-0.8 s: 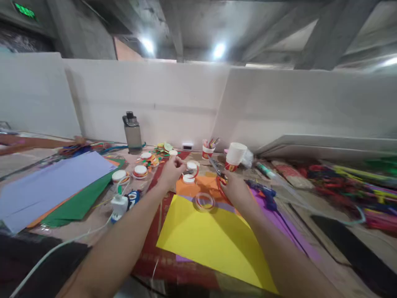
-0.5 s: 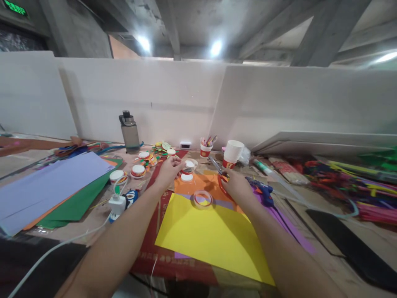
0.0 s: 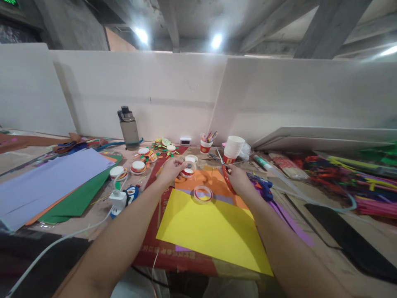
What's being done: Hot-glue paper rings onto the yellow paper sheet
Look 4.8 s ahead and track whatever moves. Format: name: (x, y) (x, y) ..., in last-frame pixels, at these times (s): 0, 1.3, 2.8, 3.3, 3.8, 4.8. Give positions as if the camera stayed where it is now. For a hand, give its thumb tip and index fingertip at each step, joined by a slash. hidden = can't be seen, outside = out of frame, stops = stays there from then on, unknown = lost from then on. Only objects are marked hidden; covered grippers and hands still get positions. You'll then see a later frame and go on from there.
large scissors with orange handles: hidden (218, 173) (205, 186) (217, 174) (215, 173) (208, 172)
red and white paper cup band: (185, 168) (201, 183) (191, 175) (198, 182) (206, 175) (186, 153)
left hand: (190, 162)/(184, 164) (201, 198)/(205, 180) (190, 170)/(192, 171) (197, 177)/(197, 178) (208, 175)/(206, 166) (190, 155)/(184, 145)

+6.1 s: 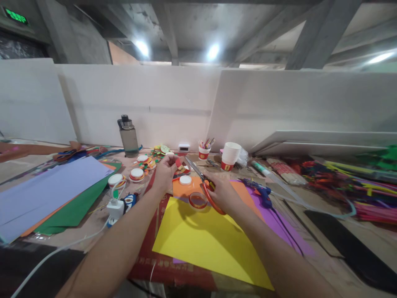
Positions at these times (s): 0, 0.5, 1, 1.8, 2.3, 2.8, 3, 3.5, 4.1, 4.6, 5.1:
large scissors with orange handles: (204, 182) (201, 180) (201, 182) (202, 182) (202, 181) (202, 181) (202, 181) (202, 181) (203, 182) (216, 173) (224, 174)
red and white paper cup band: (181, 166) (180, 167) (178, 167) (180, 169) (177, 166) (179, 168) (178, 167) (180, 170) (178, 168) (189, 170) (213, 178)
left hand: (183, 160)/(178, 158) (184, 163)/(179, 161) (185, 162)/(181, 163) (188, 167)/(183, 167) (185, 163)/(180, 162) (187, 166)/(183, 166) (184, 161)/(179, 160) (186, 163)/(182, 165) (184, 161)/(179, 163) (185, 170)/(181, 168) (198, 171)/(196, 168)
right hand: (203, 185)/(198, 175) (200, 186)/(197, 177) (201, 188)/(197, 181) (201, 187)/(196, 179) (201, 187)/(197, 179) (202, 186)/(198, 179) (202, 187)/(198, 180) (201, 188)/(198, 179) (202, 186)/(199, 180) (203, 178)/(207, 167) (212, 175)/(215, 171)

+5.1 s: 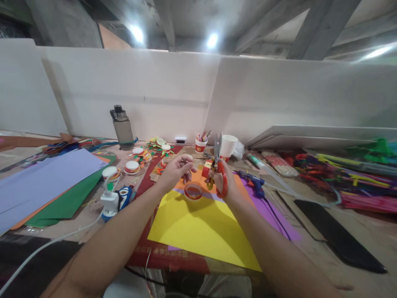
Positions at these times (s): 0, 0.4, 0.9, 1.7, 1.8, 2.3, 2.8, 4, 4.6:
large scissors with orange handles: (219, 166) (206, 169) (199, 173) stops
red and white paper cup band: (208, 170) (195, 177) (174, 158) (174, 159) (174, 159) (174, 159) (175, 160) (175, 161) (176, 163)
left hand: (193, 163)/(191, 161) (199, 175)/(196, 174) (179, 157)/(172, 152) (183, 155)/(175, 153) (183, 156)/(176, 154) (180, 154)/(176, 153) (182, 154)/(178, 155) (182, 156)/(179, 158) (179, 156)/(177, 157)
right hand: (207, 167)/(211, 163) (197, 174)/(199, 163) (196, 178)/(194, 168) (192, 183)/(195, 177) (192, 182)/(195, 177) (192, 182)/(193, 171) (193, 181)/(195, 176) stops

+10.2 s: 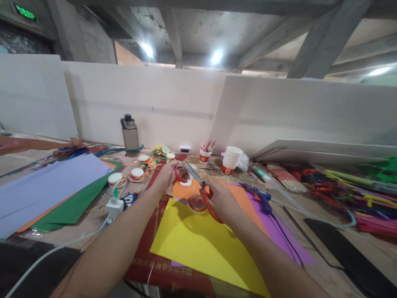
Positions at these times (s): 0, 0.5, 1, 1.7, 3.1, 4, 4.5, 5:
large scissors with orange handles: (203, 185) (204, 185) (203, 185) (204, 184) (205, 185) (205, 186) (217, 184) (222, 190)
left hand: (190, 168)/(186, 170) (189, 165)/(182, 165) (190, 169)/(184, 170) (186, 166)/(184, 167) (187, 169)/(182, 171) (193, 172)/(190, 172) (186, 174)/(184, 172) (185, 182)/(189, 172)
right hand: (200, 191)/(201, 185) (200, 192)/(201, 187) (201, 191)/(200, 186) (202, 191)/(201, 181) (199, 193)/(201, 183) (199, 191)/(201, 184) (217, 187)/(218, 186) (222, 193)/(223, 190)

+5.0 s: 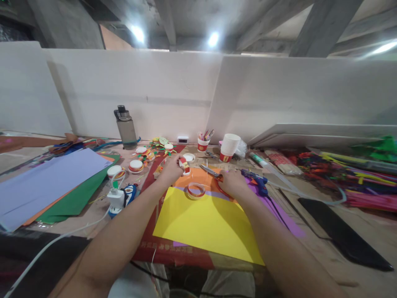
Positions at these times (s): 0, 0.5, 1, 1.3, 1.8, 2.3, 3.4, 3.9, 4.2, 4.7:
large scissors with orange handles: (219, 176) (228, 177) stops
red and white paper cup band: (183, 163) (196, 168) (196, 171) (196, 172) (191, 165) (197, 183) (177, 161) (162, 147) (175, 155) (175, 156)
red and white paper ring: (195, 190) (195, 190) (195, 190) (195, 190) (195, 190) (196, 189) (177, 163) (162, 150) (175, 158) (175, 159)
thin white paper strip: hidden hidden hidden hidden hidden hidden hidden (168, 212) (144, 272) (144, 272)
left hand: (183, 172)/(186, 161) (193, 172)/(197, 164) (194, 165)/(191, 166) (192, 168)/(192, 168) (193, 163)/(189, 159) (197, 188)/(203, 183) (185, 167)/(181, 156) (173, 150)/(161, 141) (183, 163)/(174, 146) (183, 163)/(174, 146)
right hand: (219, 179)/(220, 176) (199, 173)/(198, 166) (211, 177)/(201, 172) (208, 185)/(202, 180) (211, 181)/(208, 182) (216, 168)/(214, 170) (214, 178)/(210, 180) (197, 213)/(195, 217) (184, 198)/(181, 200) (188, 178)/(186, 174)

